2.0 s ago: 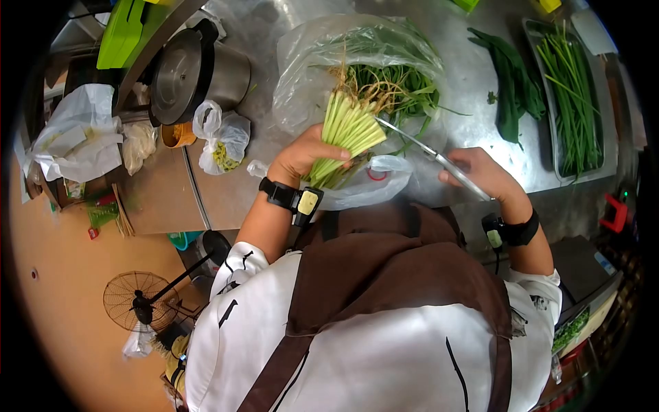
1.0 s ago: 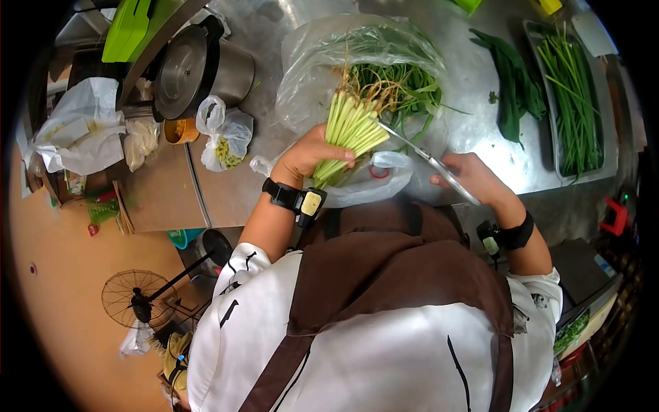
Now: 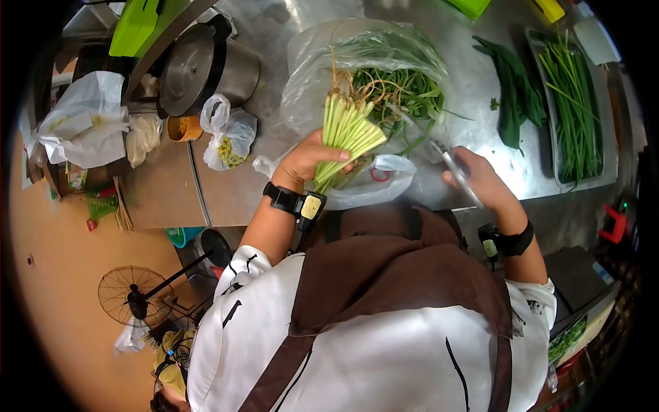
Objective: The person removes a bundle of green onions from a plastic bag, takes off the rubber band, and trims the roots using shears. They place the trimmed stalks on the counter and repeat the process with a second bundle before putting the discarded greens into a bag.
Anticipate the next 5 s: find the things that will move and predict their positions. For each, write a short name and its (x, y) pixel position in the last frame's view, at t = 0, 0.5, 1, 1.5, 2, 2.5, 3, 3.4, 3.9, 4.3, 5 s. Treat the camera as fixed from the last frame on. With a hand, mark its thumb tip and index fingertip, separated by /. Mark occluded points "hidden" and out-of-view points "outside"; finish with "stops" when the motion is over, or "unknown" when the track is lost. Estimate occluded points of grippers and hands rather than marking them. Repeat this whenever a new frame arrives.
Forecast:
bundle of pale green stalks: (345, 136) (354, 146) (357, 145) (354, 138) (351, 145) (349, 157) (362, 166) (364, 164) (364, 159) (370, 167) (367, 165)
metal shears: (443, 152) (425, 150) (431, 152) (424, 155) (428, 153) (442, 147) (418, 87) (431, 76) (439, 106) (409, 94) (419, 98)
left hand: (352, 153)/(365, 140) (357, 160)/(369, 149) (361, 159)/(374, 151) (358, 151)/(368, 144) (345, 165)/(369, 145) (337, 179)/(367, 158) (351, 193)/(380, 172) (352, 192)/(386, 169) (358, 185)/(383, 158) (363, 191)/(384, 168) (362, 189)/(383, 168)
right hand: (441, 174)/(455, 165) (424, 175)/(444, 164) (431, 174)/(455, 161) (422, 170)/(443, 167) (434, 178)/(442, 168) (434, 179)/(435, 168) (396, 121)/(395, 119) (404, 105)/(402, 103) (420, 138)/(422, 137) (399, 129)/(399, 134) (404, 127)/(401, 131)

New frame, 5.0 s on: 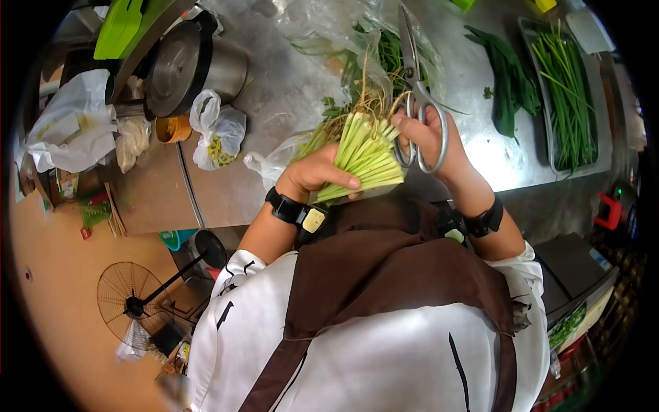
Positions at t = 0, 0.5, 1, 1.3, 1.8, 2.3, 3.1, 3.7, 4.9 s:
bundle of pale green stalks: (362, 158) (350, 148) (356, 152) (360, 159) (355, 148) (355, 138) (398, 122) (355, 127) (364, 130)
metal shears: (415, 87) (434, 118) (434, 153) (423, 146) (408, 136) (400, 127) (444, 128) (405, 124) (447, 123)
left hand: (358, 182)/(379, 160) (349, 171)/(371, 149) (348, 178)/(373, 156) (351, 180)/(377, 167) (348, 163)/(371, 149) (351, 156)/(373, 146) (403, 141)/(414, 138) (358, 138)/(374, 132) (374, 149)/(379, 134)
right hand: (400, 117)/(397, 121) (417, 138)/(422, 117) (438, 178)/(442, 149) (430, 178)/(432, 144) (417, 150)/(427, 142) (406, 144)/(420, 138) (441, 139)/(451, 140) (411, 137)/(419, 132) (424, 145)/(436, 144)

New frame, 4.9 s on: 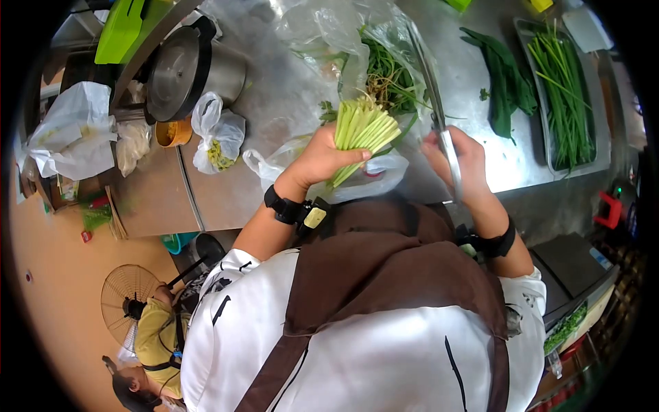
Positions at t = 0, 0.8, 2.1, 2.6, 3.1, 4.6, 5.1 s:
bundle of pale green stalks: (359, 134) (348, 129) (206, 198) stops
metal shears: (441, 126) (435, 129) (437, 128) (451, 148) (463, 148) (469, 138) (410, 166)
few loose green stalks: hidden hidden hidden hidden hidden (165, 202) (347, 135)
left hand: (369, 153)/(374, 137) (359, 141)/(359, 126) (214, 192)/(212, 184) (209, 189)/(188, 195) (188, 217)/(187, 215) (169, 205)/(173, 201) (345, 138)/(352, 141)
right hand: (418, 147)/(430, 147) (418, 141)/(432, 126) (423, 140)/(427, 145) (432, 153)/(441, 167) (455, 146)/(471, 149) (460, 148)/(465, 149) (406, 198)/(414, 184)

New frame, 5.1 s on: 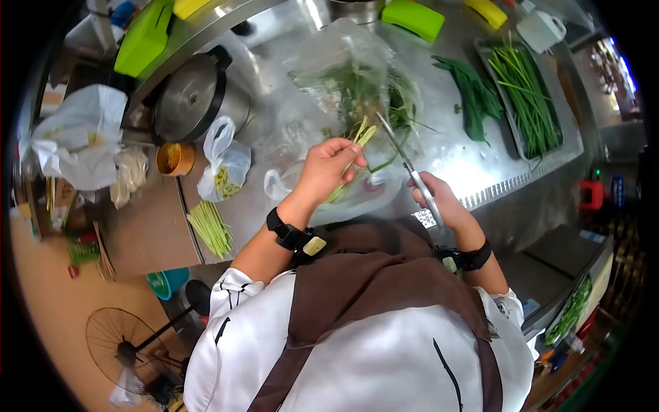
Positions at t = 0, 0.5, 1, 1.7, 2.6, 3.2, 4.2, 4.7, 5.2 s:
metal shears: (409, 167) (428, 161) (411, 152) (429, 149) (436, 159) (436, 154) stops
bundle of pale green stalks: (328, 172) (328, 172) (328, 172) (328, 172) (330, 173) (255, 163) (305, 203) (313, 210) (317, 209)
few loose green stalks: (358, 142) (403, 118) (357, 141) (193, 227) hidden hidden hidden hidden hidden
left hand: (357, 144)/(362, 148) (402, 120)/(405, 125) (362, 119)/(366, 124) (193, 228)/(188, 225) (321, 185)/(308, 165) (267, 174)/(264, 160) (304, 199)/(314, 175) (315, 206)/(336, 187) (319, 207)/(342, 187)
right hand: (410, 193)/(413, 183) (428, 173)/(433, 184) (405, 150)/(413, 166) (417, 146)/(419, 157) (430, 173)/(440, 177) (434, 168)/(448, 165) (299, 140)/(301, 137) (305, 159)/(304, 163) (320, 154)/(314, 150)

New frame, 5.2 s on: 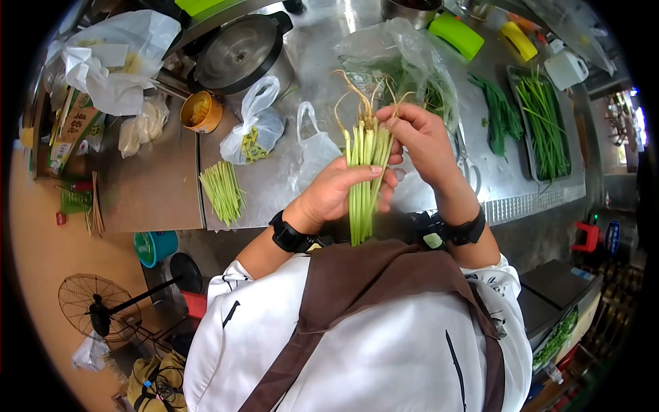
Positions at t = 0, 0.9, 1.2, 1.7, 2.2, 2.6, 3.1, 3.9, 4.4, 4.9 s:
metal shears: (463, 154) (463, 154) (463, 154) (463, 154) (463, 154) (463, 154) (463, 154) (461, 157) (463, 169) (439, 147)
bundle of pale green stalks: (366, 173) (370, 173) (373, 173) (361, 171) (357, 171) (362, 168) (389, 149) (381, 149) (386, 144) (386, 146)
clear plastic bag of greens: (399, 70) (399, 70) (399, 70) (399, 70) (399, 70) (410, 81) (399, 85) stops
left hand: (379, 164)/(397, 154) (390, 167)/(403, 165) (394, 168)/(406, 168) (376, 147)/(388, 155) (360, 137)/(369, 147) (385, 146)/(391, 157) (417, 138)/(418, 145) (407, 131)/(414, 137) (409, 128)/(413, 136) (415, 131)/(417, 138)
right hand: (388, 116)/(379, 114) (381, 124)/(379, 125) (381, 116)/(378, 121) (389, 111)/(378, 107) (388, 163)/(390, 157) (397, 98)/(399, 88) (419, 155)/(414, 144) (460, 168)/(468, 154) (465, 181)/(462, 166) (442, 161)/(435, 145)

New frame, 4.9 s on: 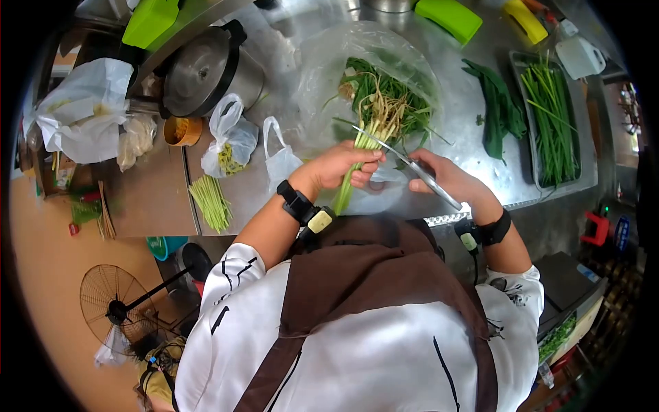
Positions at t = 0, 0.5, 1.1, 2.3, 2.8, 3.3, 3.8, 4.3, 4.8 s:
metal shears: (412, 165) (402, 151) (399, 157) (450, 188) (434, 174) (422, 167) (422, 160) (449, 170) (454, 163)
bundle of pale green stalks: (357, 160) (348, 156) (351, 157) (363, 143) (341, 142) (258, 199) (209, 191) (203, 206) (203, 206)
left hand: (380, 151)/(383, 158) (372, 136)/(372, 146) (374, 139)/(372, 147) (385, 129)/(392, 119) (356, 122)/(361, 116) (263, 186)/(266, 178) (210, 183)/(193, 188) (325, 179)/(319, 163) (335, 186)/(320, 161)
right hand: (410, 186)/(410, 160) (400, 164)/(408, 157) (395, 169)/(406, 161) (435, 196)/(441, 192) (421, 187)/(429, 180) (410, 175)/(415, 172) (409, 169)/(416, 168) (440, 177)/(457, 172) (449, 173)/(470, 160)

